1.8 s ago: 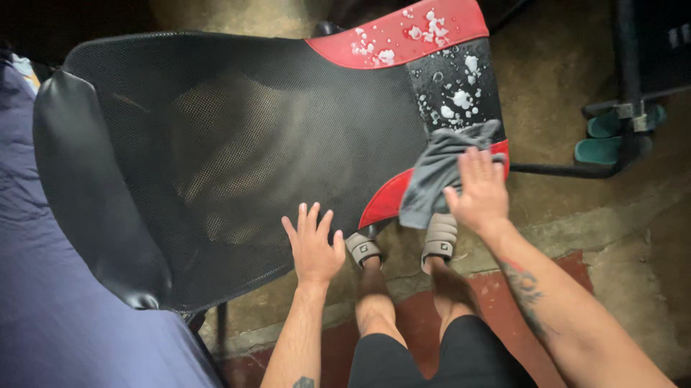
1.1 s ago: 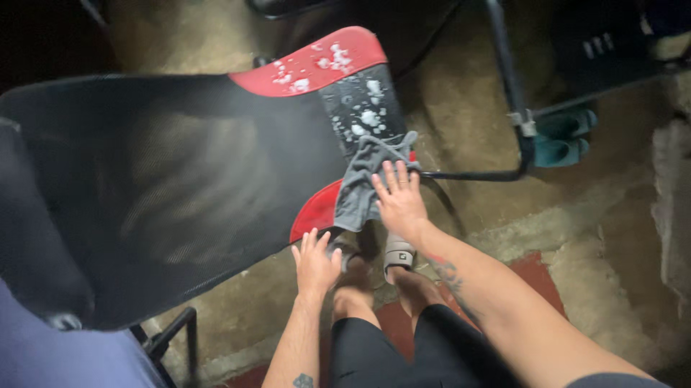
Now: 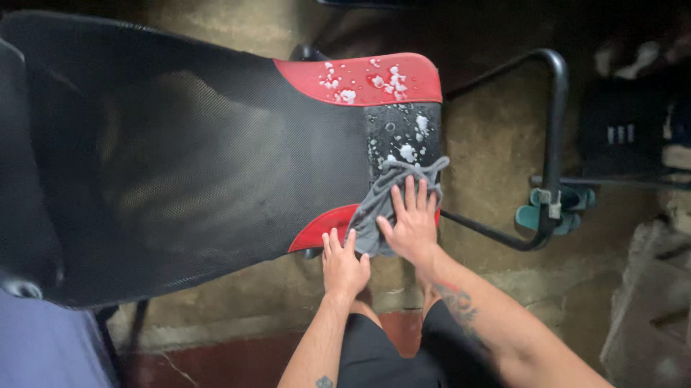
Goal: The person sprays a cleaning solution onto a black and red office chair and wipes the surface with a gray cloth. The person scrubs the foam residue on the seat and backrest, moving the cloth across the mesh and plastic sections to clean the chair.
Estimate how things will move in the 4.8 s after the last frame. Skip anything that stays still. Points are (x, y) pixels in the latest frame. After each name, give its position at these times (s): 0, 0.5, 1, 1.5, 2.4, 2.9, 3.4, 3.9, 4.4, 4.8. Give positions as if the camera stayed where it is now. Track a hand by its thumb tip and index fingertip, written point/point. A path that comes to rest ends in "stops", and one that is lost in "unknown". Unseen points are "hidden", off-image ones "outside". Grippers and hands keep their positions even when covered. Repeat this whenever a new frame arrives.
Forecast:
gray cloth: (393, 200) (379, 133) (401, 167) (378, 165) (304, 88) (380, 88) (294, 89) (374, 89) (309, 88) (354, 88)
left hand: (367, 257)/(350, 230) (377, 242)/(343, 225) (370, 240)/(343, 225) (372, 213)/(356, 194) (395, 227)/(390, 202) (397, 233)/(387, 199) (399, 236)/(384, 195) stops
right hand: (378, 220)/(395, 186) (369, 151)/(365, 114) (399, 180)/(392, 147) (370, 203)/(359, 169) (278, 102)/(273, 72) (376, 111)/(363, 83) (266, 86)/(264, 60) (370, 117)/(358, 85) (285, 102)/(279, 71) (345, 121)/(337, 82)

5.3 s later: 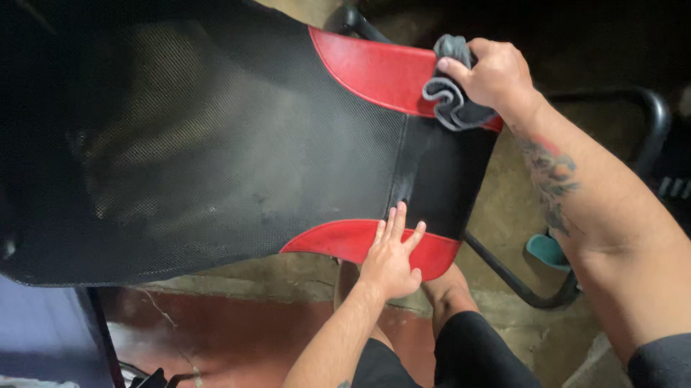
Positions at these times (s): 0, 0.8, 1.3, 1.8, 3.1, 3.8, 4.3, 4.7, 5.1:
gray cloth: (456, 86) (454, 178) (448, 96) (423, 218) (450, 131) (342, 63) (437, 105) (346, 71) (404, 99)
left hand: (415, 270)/(421, 222) (417, 270)/(419, 233) (415, 267)/(422, 222) (390, 224)/(385, 200) (434, 232)/(421, 192) (443, 249)/(431, 199) (436, 250)/(427, 201) (436, 247)/(435, 202) (429, 250)/(432, 204)
right hand: (443, 65)/(466, 60) (436, 203)/(459, 166) (408, 123)/(422, 73) (412, 248)/(409, 210) (421, 157)/(433, 117) (314, 58)/(313, 17) (422, 140)/(414, 105) (317, 75)/(314, 39) (389, 132)/(383, 96)

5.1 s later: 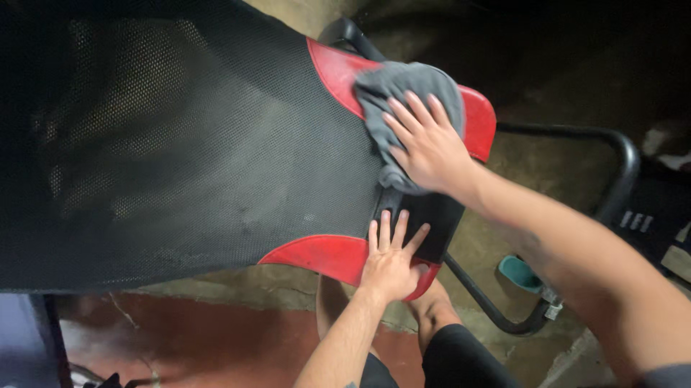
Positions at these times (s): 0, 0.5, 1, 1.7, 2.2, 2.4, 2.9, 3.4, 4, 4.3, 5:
gray cloth: (408, 121) (441, 118) (401, 231) (344, 242) (180, 207) (199, 194) (191, 225) (236, 195) (54, 288) outside (158, 241)
left hand: (421, 269)/(426, 224) (419, 270)/(423, 224) (372, 283)/(355, 261) (371, 262)/(347, 232) (227, 217)/(175, 203) (260, 205)/(215, 192) (226, 248)/(189, 228) (267, 232)/(247, 216) outside outside (139, 254)/(113, 231)
right hand: (391, 152)/(388, 115) (408, 134)/(424, 90) (377, 282)/(377, 244) (388, 208)/(399, 169) (389, 210)/(405, 167) (388, 213)/(405, 169) (389, 214)/(406, 172) (388, 217)/(406, 175) (390, 218)/(408, 174) (395, 220)/(413, 176) (396, 226)/(411, 182)

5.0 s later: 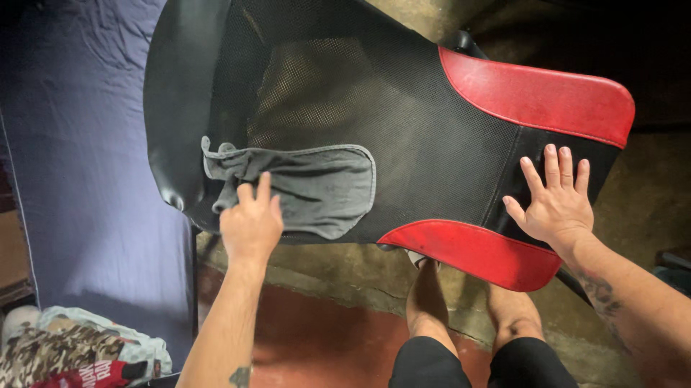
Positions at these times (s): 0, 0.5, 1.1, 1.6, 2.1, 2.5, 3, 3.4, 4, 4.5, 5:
gray cloth: (294, 190) (291, 184) (371, 148) (335, 87) (271, 21) (391, 86) (216, 55) (214, 154) (214, 41) (188, 99) (207, 135)
left hand: (279, 199)/(264, 176) (324, 204)/(322, 165) (437, 163)/(430, 124) (363, 118)/(358, 69) (368, 43)/outside (445, 130)/(450, 85) (244, 78)/(209, 29) (255, 165)/(219, 134) (270, 27)/outside (196, 103)/(134, 74) (279, 130)/(233, 104)

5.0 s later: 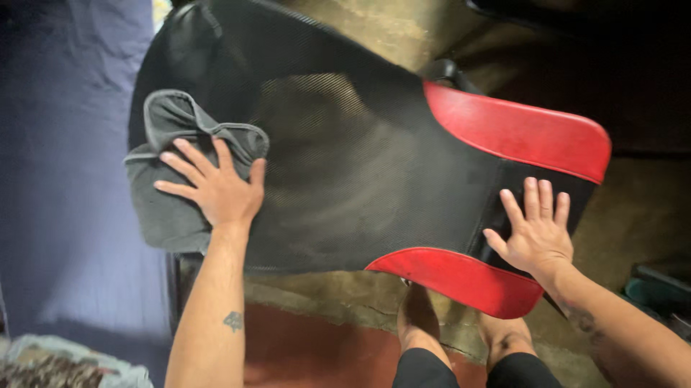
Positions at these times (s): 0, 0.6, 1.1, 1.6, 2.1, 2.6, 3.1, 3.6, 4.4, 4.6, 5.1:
gray cloth: (189, 170) (391, 169) (438, 245) (471, 264) (466, 261) (483, 264) (506, 215) (504, 149) (502, 255) (510, 239) (515, 156)
left hand: (262, 163)/(216, 138) (465, 192)/(447, 152) (525, 299)/(517, 249) (452, 274)/(453, 261) (466, 272)/(465, 259) (457, 245)/(454, 229) (462, 240)/(440, 203) (485, 274)/(437, 201) (473, 275)/(439, 204) (479, 275)/(438, 203) (487, 279)/(437, 204)
right hand: (488, 235)/(507, 190) (489, 234)/(512, 192) (507, 239)/(502, 216) (485, 292)/(480, 272) (469, 314)/(469, 276) (471, 297)/(489, 264) (494, 214)/(543, 185) (518, 135)/(560, 108) (494, 284)/(516, 256) (509, 240)/(544, 213) (506, 130)/(538, 96)

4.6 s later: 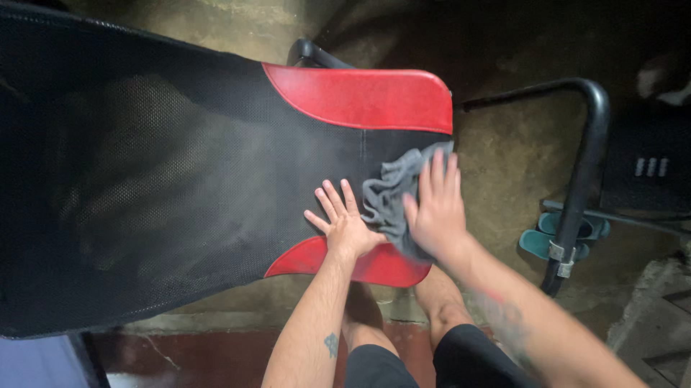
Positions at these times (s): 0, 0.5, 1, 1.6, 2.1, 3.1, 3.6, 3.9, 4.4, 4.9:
gray cloth: (405, 199) (390, 117) (340, 111) (394, 185) (402, 150) (394, 181) (378, 97) (370, 133) (389, 189) (390, 110)
right hand: (405, 201)/(428, 166) (373, 92)/(393, 52) (306, 134)/(294, 85) (397, 223)/(414, 187) (399, 141)/(430, 102) (383, 200)/(390, 160) (328, 88)/(335, 47) (358, 171)/(364, 129) (389, 208)/(400, 168) (352, 97)/(370, 50)

